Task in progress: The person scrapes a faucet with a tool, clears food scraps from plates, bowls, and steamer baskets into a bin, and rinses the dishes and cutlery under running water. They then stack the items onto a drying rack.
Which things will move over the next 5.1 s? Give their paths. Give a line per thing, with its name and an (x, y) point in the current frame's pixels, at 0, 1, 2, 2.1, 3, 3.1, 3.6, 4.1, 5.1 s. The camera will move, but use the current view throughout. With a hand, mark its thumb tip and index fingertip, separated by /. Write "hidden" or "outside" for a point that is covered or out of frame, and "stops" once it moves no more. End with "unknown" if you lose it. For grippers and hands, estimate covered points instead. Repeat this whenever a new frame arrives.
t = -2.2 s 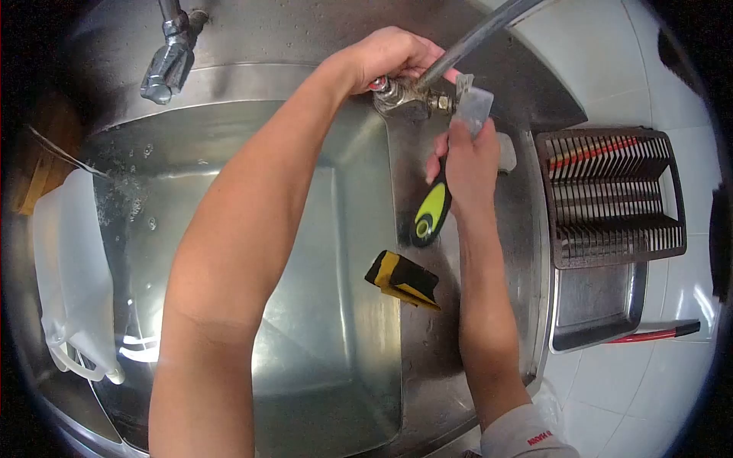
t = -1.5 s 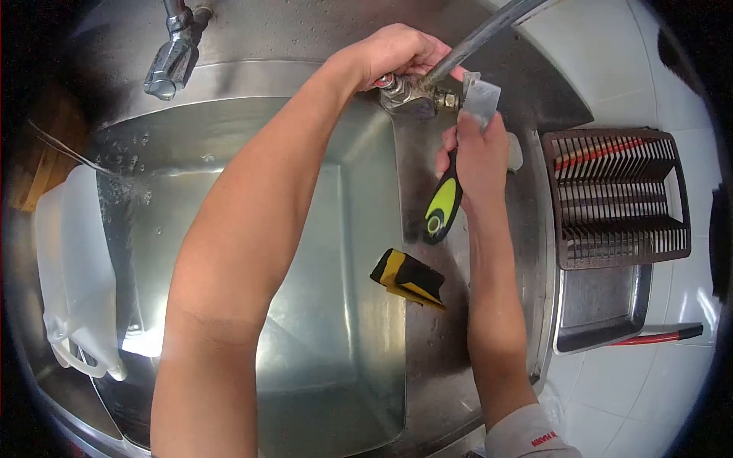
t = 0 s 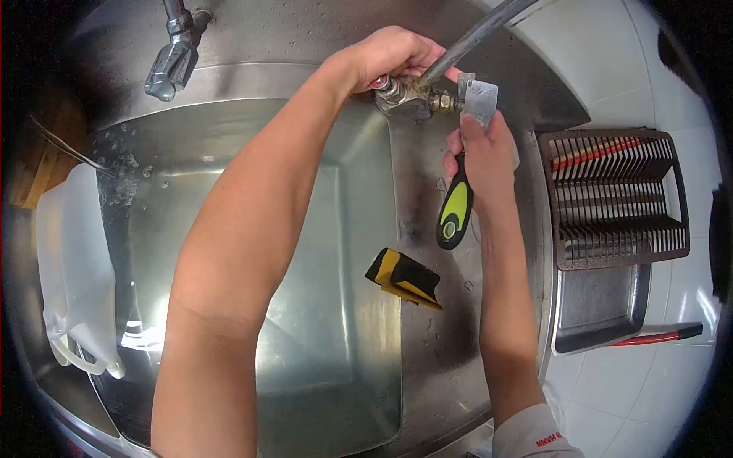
cleaver with green and black handle: (467, 164) (463, 151) (463, 163) (464, 161) (477, 172) (474, 175) (483, 143) (538, 276) (569, 335)
left hand: (426, 63)/(448, 73) (427, 70)/(449, 80) (432, 66)/(452, 76) (430, 65)/(451, 75) (422, 67)/(452, 70) (420, 68)/(448, 70) (424, 66)/(453, 69) (382, 146)/(364, 119) outside/(302, 437)
right hand: (465, 118)/(466, 123) (464, 115)/(466, 122) (462, 119)/(464, 122) (462, 121)/(463, 125) (471, 128)/(471, 128) (467, 133)/(467, 135) (480, 97)/(480, 98) (528, 250)/(543, 234) (320, 442)/(305, 437)

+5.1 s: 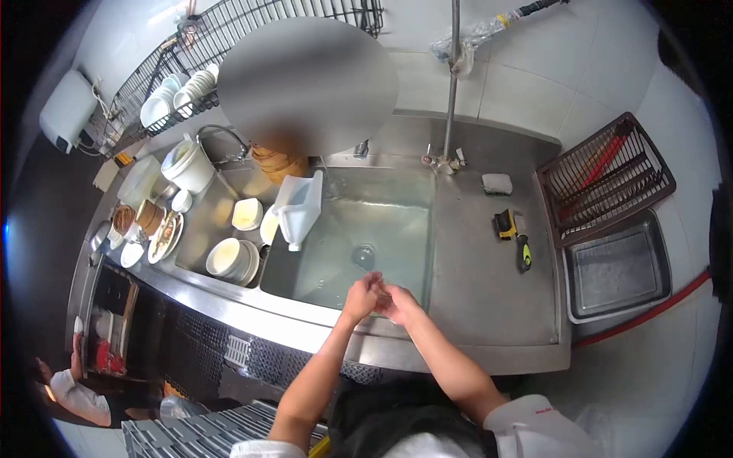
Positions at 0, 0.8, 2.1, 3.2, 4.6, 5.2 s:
bunch of wooden chopsticks: hidden hidden (161, 224) (153, 232) (140, 241) (112, 224)
pair of wooden chopsticks: hidden hidden hidden (184, 227) (165, 227) hidden
left hand: (377, 283)/(375, 274) (212, 357)/(215, 352) (158, 236)/(156, 235) (151, 241)/(151, 242) (136, 248)/(136, 251) (109, 233)/(111, 234)
right hand: (381, 283)/(376, 284) (390, 267)/(387, 268) (180, 223)/(178, 218) (191, 218)/(191, 218) (173, 219)/(174, 220) (142, 216)/(145, 213)

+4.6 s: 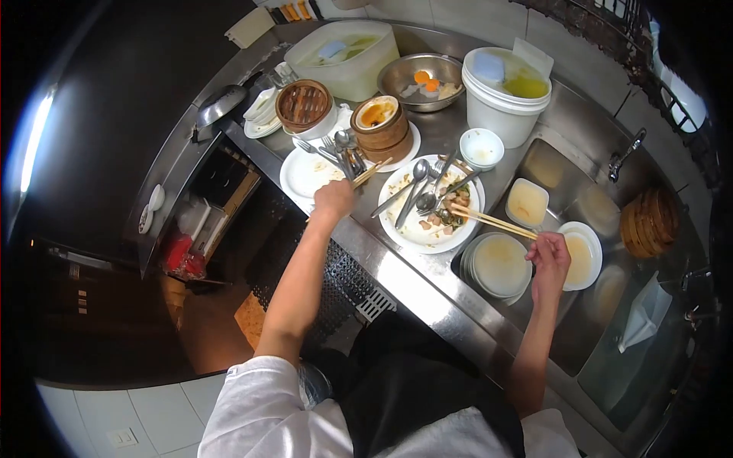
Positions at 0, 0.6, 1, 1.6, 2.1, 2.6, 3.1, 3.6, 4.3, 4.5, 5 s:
bunch of wooden chopsticks: (364, 176) (307, 122) outside outside hidden hidden hidden hidden hidden hidden hidden
bunch of metal cutlery: (337, 153) (337, 153) (337, 153) (337, 153) (337, 153) (337, 153) (339, 153) (331, 159) (320, 148) (338, 134) (348, 137)
bunch of metal cutlery: (420, 191) (420, 191) (420, 191) (420, 191) (420, 191) (420, 191) (417, 190) (419, 192) (416, 190) (412, 193) (399, 192)
left hand: (353, 190)/(347, 191) (290, 138)/(298, 144) (259, 6)/(259, 8) outside outside outside (336, 159)/(322, 160) (335, 158)/(326, 162) (321, 150)/(319, 150) (331, 139)/(333, 135) (343, 143)/(353, 132)
right hand: (541, 237)/(540, 237) (441, 160)/(444, 154) (491, 253)/(498, 262) (474, 273)/(476, 279) (474, 268)/(475, 273) (480, 265)/(484, 268) (413, 176)/(443, 169) (417, 178)/(435, 173) (415, 178)/(424, 180) (402, 183)/(415, 189) (379, 176)/(389, 189)

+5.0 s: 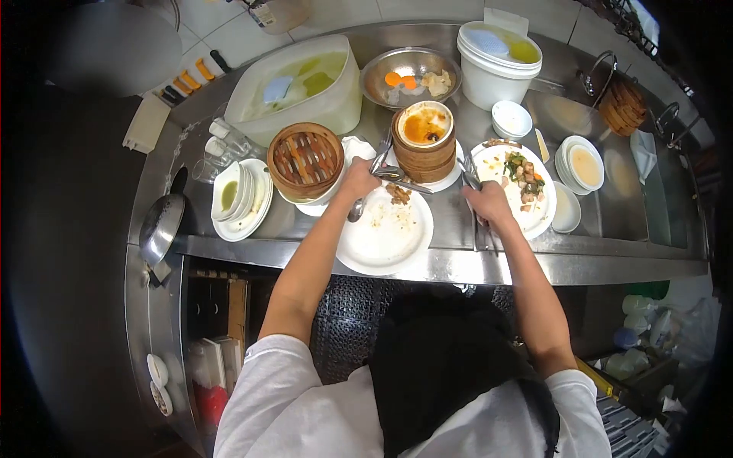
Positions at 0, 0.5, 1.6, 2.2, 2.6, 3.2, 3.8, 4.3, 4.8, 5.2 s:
bunch of metal cutlery: (371, 174) (382, 169) (376, 167) (403, 195) (424, 177) (526, 143) (564, 136) (567, 163) (557, 178) (564, 172)
bunch of metal cutlery: (478, 198) (439, 217) (418, 213) (440, 213) (497, 207) (578, 90) (594, 123) (581, 152) (578, 161) (581, 165)
chrome faucet lever: hidden hidden hidden hidden hidden (595, 81) (597, 100) stops
left hand: (378, 181)/(380, 164) (388, 183)/(377, 171) (386, 166)/(376, 157) (395, 196)/(405, 187) (408, 188)/(422, 170) (565, 137)/(558, 143) (584, 122)/(585, 127) (591, 152)/(588, 157) (577, 162)/(578, 165) (589, 157)/(590, 163)
right hand: (466, 191)/(476, 199) (424, 197)/(425, 203) (417, 197)/(415, 197) (437, 194)/(434, 199) (510, 176)/(503, 187) (583, 91)/(584, 96) (599, 109)/(597, 112) (589, 134)/(582, 136) (589, 143)/(582, 149) (587, 145)/(584, 148)

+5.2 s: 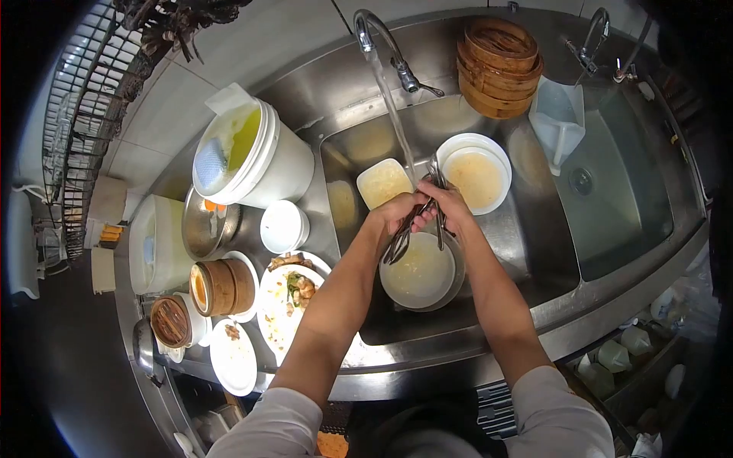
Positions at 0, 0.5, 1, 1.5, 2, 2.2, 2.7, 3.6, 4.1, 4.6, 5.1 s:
bunch of metal cutlery: (404, 231) (407, 222) (419, 233) (419, 187) (430, 214) (431, 221) (399, 190) (185, 307) (163, 236) hidden hidden
bunch of metal cutlery: (438, 204) (437, 196) (425, 222) (419, 187) (430, 214) (431, 221) (399, 190) (185, 307) (163, 236) hidden hidden
white square bowl with green sauce: (160, 336) (160, 336) (160, 336) (160, 336) (160, 336) (160, 336) (160, 336) (159, 334) (161, 331) (156, 330) (122, 331)
white square bowl with brown sauce: hidden hidden hidden hidden hidden hidden hidden (168, 335) (170, 333) (166, 333) (132, 343)
left hand: (431, 202)/(432, 212) (427, 196)/(432, 208) (424, 208)/(414, 207) (413, 220)/(398, 201) (376, 148)/(390, 153) (413, 167)/(418, 170) (335, 301)/(335, 280) (160, 346)/(167, 344) (167, 342)/(170, 338) (161, 343)/(166, 338) (122, 345)/(128, 336)
right hand: (421, 184)/(424, 187) (429, 179)/(429, 184) (421, 195)/(411, 200) (415, 182)/(409, 184) (420, 209)/(422, 215) (423, 207)/(421, 209) (405, 157)/(407, 162) (161, 288)/(168, 290) (147, 224)/(149, 223) (121, 312)/(123, 304) (122, 332)/(126, 327)

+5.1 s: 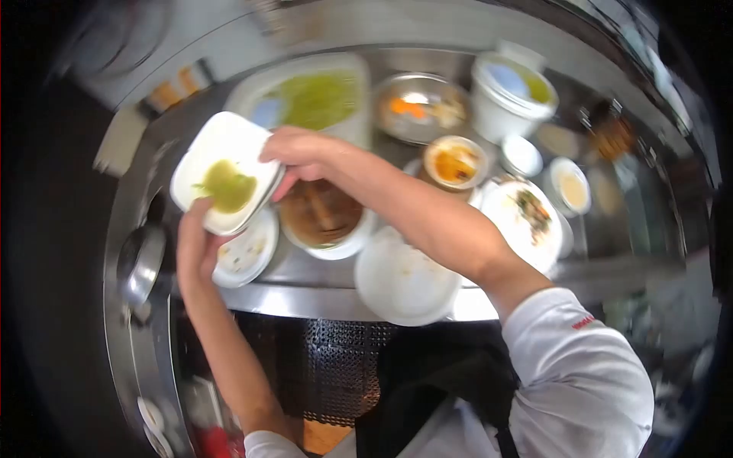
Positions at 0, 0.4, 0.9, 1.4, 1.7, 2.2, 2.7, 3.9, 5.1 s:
white square bowl with green sauce: (226, 172) (557, 158) (606, 176) (578, 175) (565, 176) (576, 171) (551, 156) (538, 166) (538, 166)
white square bowl with brown sauce: (240, 200) (477, 184) (587, 191) (567, 191) (556, 195) (544, 195) (557, 202) (582, 189) (591, 179)
left hand: (210, 195)/(222, 190) (509, 130)/(493, 129) (581, 164)/(579, 167) (547, 170)/(550, 175) (534, 180)/(534, 187) (534, 183)/(534, 188) (544, 199)/(540, 202) (578, 184)/(562, 176) (598, 185)/(593, 184)
right hand: (256, 161)/(250, 164) (561, 168)/(542, 143) (601, 184)/(593, 176) (581, 177)/(573, 174) (573, 177)/(570, 175) (579, 171)/(577, 172) (554, 162)/(552, 165) (595, 197)/(585, 196) (603, 189)/(593, 188)

